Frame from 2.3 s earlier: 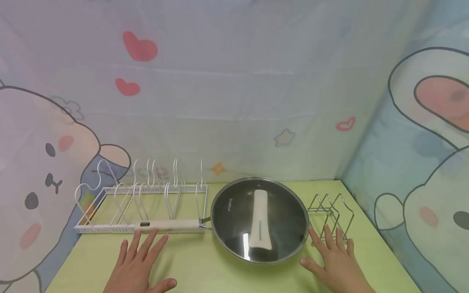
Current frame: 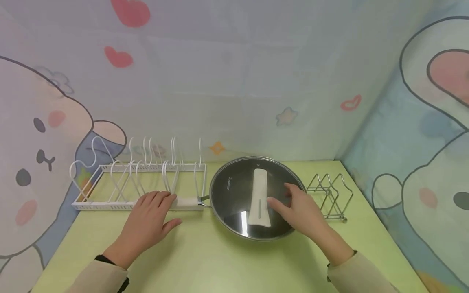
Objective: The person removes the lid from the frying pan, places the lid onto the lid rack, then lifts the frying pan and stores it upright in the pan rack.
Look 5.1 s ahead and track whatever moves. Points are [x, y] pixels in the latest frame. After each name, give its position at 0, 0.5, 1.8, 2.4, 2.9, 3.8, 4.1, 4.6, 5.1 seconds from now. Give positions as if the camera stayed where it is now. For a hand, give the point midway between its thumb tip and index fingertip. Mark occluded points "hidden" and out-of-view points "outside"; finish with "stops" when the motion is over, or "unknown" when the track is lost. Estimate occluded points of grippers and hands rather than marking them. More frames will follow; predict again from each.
left hand: [180, 205] [187, 203] [189, 205] stops
right hand: [274, 189] [254, 187] [256, 192] [261, 192] [261, 190] [260, 183] [259, 184] [260, 184] [259, 179]

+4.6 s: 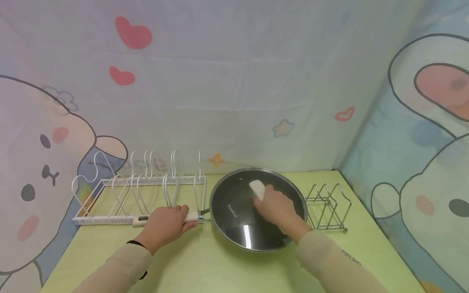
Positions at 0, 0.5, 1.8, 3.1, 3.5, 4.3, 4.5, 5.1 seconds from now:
glass pan lid with cream handle: [259, 209] [253, 205] [256, 194] [265, 186] [266, 185] [275, 184] stops
right hand: [259, 194] [258, 189] [263, 185] [268, 183] [270, 183] [276, 183] stops

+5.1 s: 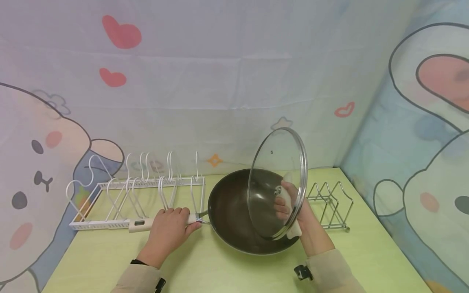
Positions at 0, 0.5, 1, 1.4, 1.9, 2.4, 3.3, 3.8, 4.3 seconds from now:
glass pan lid with cream handle: [278, 184] [281, 183] [282, 183] [284, 183] [285, 183] [288, 183] [293, 182] [297, 180] [300, 180]
right hand: [277, 184] [278, 183] [279, 182] [280, 183] [280, 182] [283, 183] [286, 182] [288, 179] [290, 178]

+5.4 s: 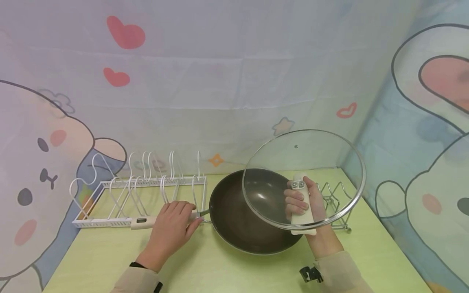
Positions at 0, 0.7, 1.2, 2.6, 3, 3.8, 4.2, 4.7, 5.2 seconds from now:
glass pan lid with cream handle: [304, 179] [307, 178] [311, 177] [318, 178] [320, 178] [326, 179] [329, 179] [335, 179] [341, 179]
left hand: [199, 210] [211, 211] [218, 212] [224, 215] [226, 215] [234, 216] [237, 216] [239, 217] [243, 218]
right hand: [293, 179] [295, 178] [299, 177] [304, 178] [306, 177] [311, 178] [314, 178] [319, 178] [324, 178]

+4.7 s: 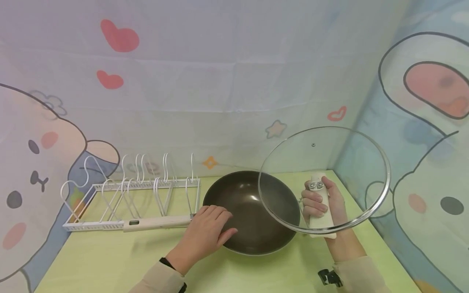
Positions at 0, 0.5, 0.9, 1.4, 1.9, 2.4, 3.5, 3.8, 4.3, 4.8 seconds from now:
glass pan lid with cream handle: [325, 180] [331, 180] [334, 180] [336, 179] [339, 177] [345, 176] [356, 170] [360, 167] [370, 162] [366, 161]
left hand: [232, 218] [237, 219] [241, 218] [246, 218] [254, 217] [264, 218] [293, 223] [300, 223] [311, 217] [314, 214]
right hand: [310, 179] [315, 179] [319, 179] [320, 179] [323, 177] [329, 177] [341, 172] [345, 170] [354, 166] [352, 165]

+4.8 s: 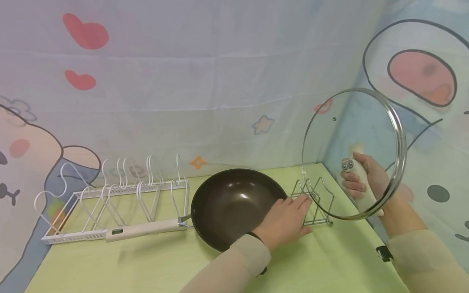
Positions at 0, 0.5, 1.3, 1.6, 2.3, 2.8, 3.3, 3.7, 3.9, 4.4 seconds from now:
glass pan lid with cream handle: [354, 155] [345, 156] [331, 163] [329, 166] [323, 173] [322, 179] stops
right hand: [341, 159] [337, 162] [323, 165] [322, 168] [319, 173] [318, 177] stops

